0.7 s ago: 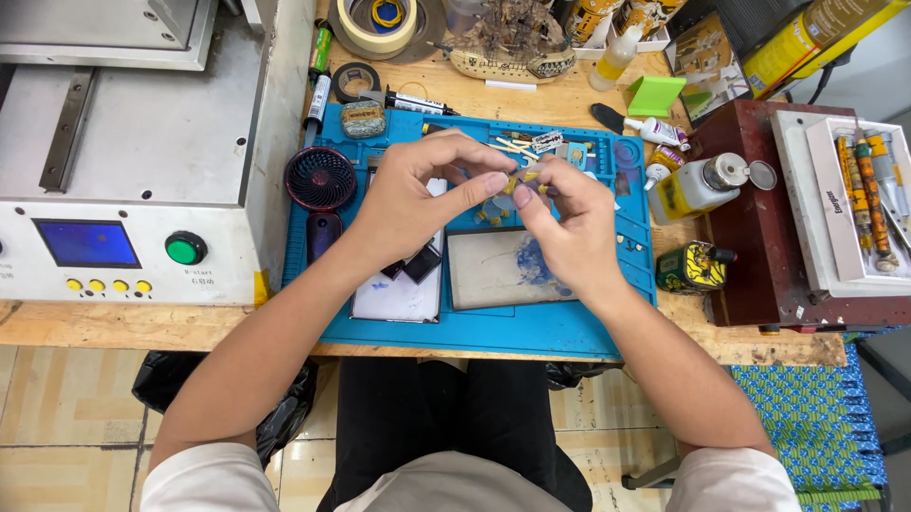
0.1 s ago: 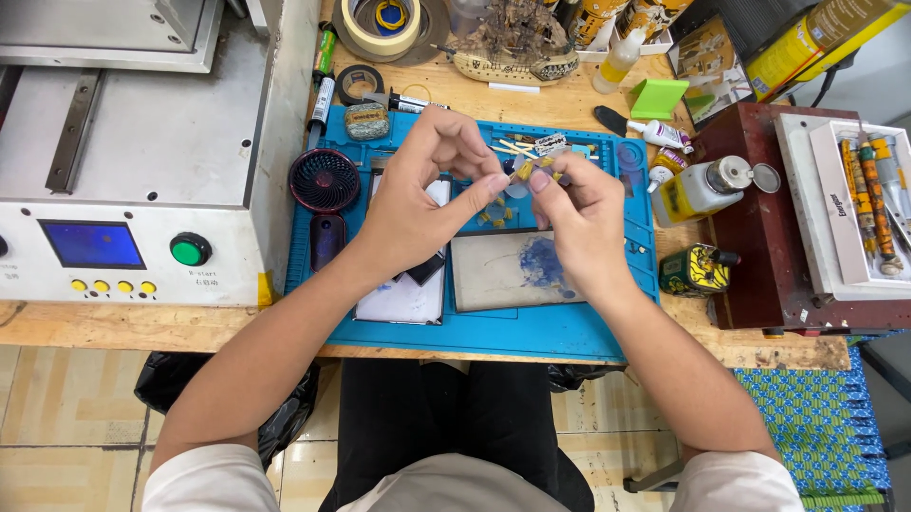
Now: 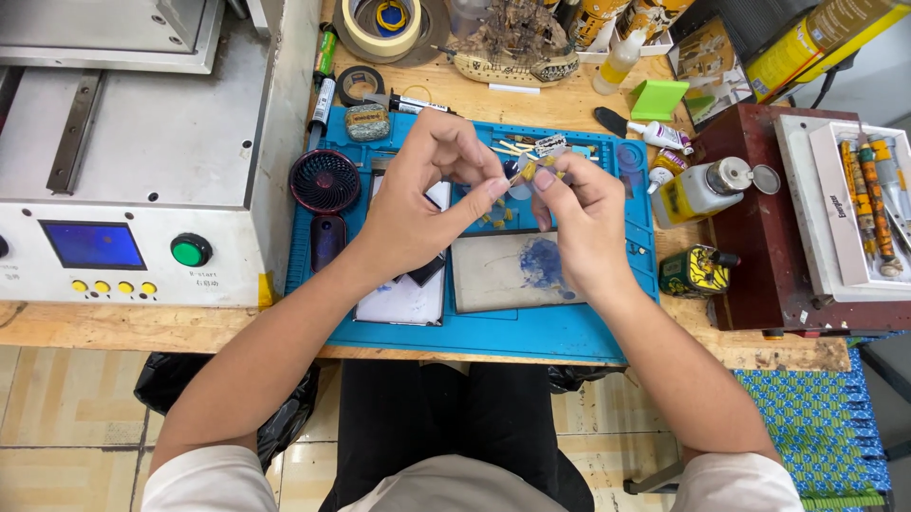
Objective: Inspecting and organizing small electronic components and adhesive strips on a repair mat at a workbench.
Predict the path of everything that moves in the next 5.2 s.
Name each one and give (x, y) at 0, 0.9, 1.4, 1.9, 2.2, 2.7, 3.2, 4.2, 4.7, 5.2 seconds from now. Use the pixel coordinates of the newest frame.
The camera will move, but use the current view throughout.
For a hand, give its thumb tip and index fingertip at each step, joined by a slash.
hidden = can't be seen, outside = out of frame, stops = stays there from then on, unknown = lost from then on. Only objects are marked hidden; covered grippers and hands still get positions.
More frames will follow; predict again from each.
small clear film strip with yellow adhesive tabs: (532, 171) (527, 177) (523, 181) stops
left hand: (500, 183)/(478, 157) (507, 190)/(500, 174) (500, 177)/(510, 171) (501, 175)/(501, 172) (498, 170)/(502, 167) (503, 185)/(507, 185) (491, 171)/(496, 173) (498, 172)/(502, 183) (461, 177)/(469, 193) (506, 181)/(514, 167)
right hand: (540, 169)/(538, 199) (519, 182)/(515, 186) (514, 187)/(510, 160) (515, 189)/(513, 161) (510, 190)/(511, 167) (511, 193)/(511, 175) (517, 190)/(511, 182) (517, 187)/(509, 180) (528, 185)/(513, 185) (514, 186)/(508, 176)

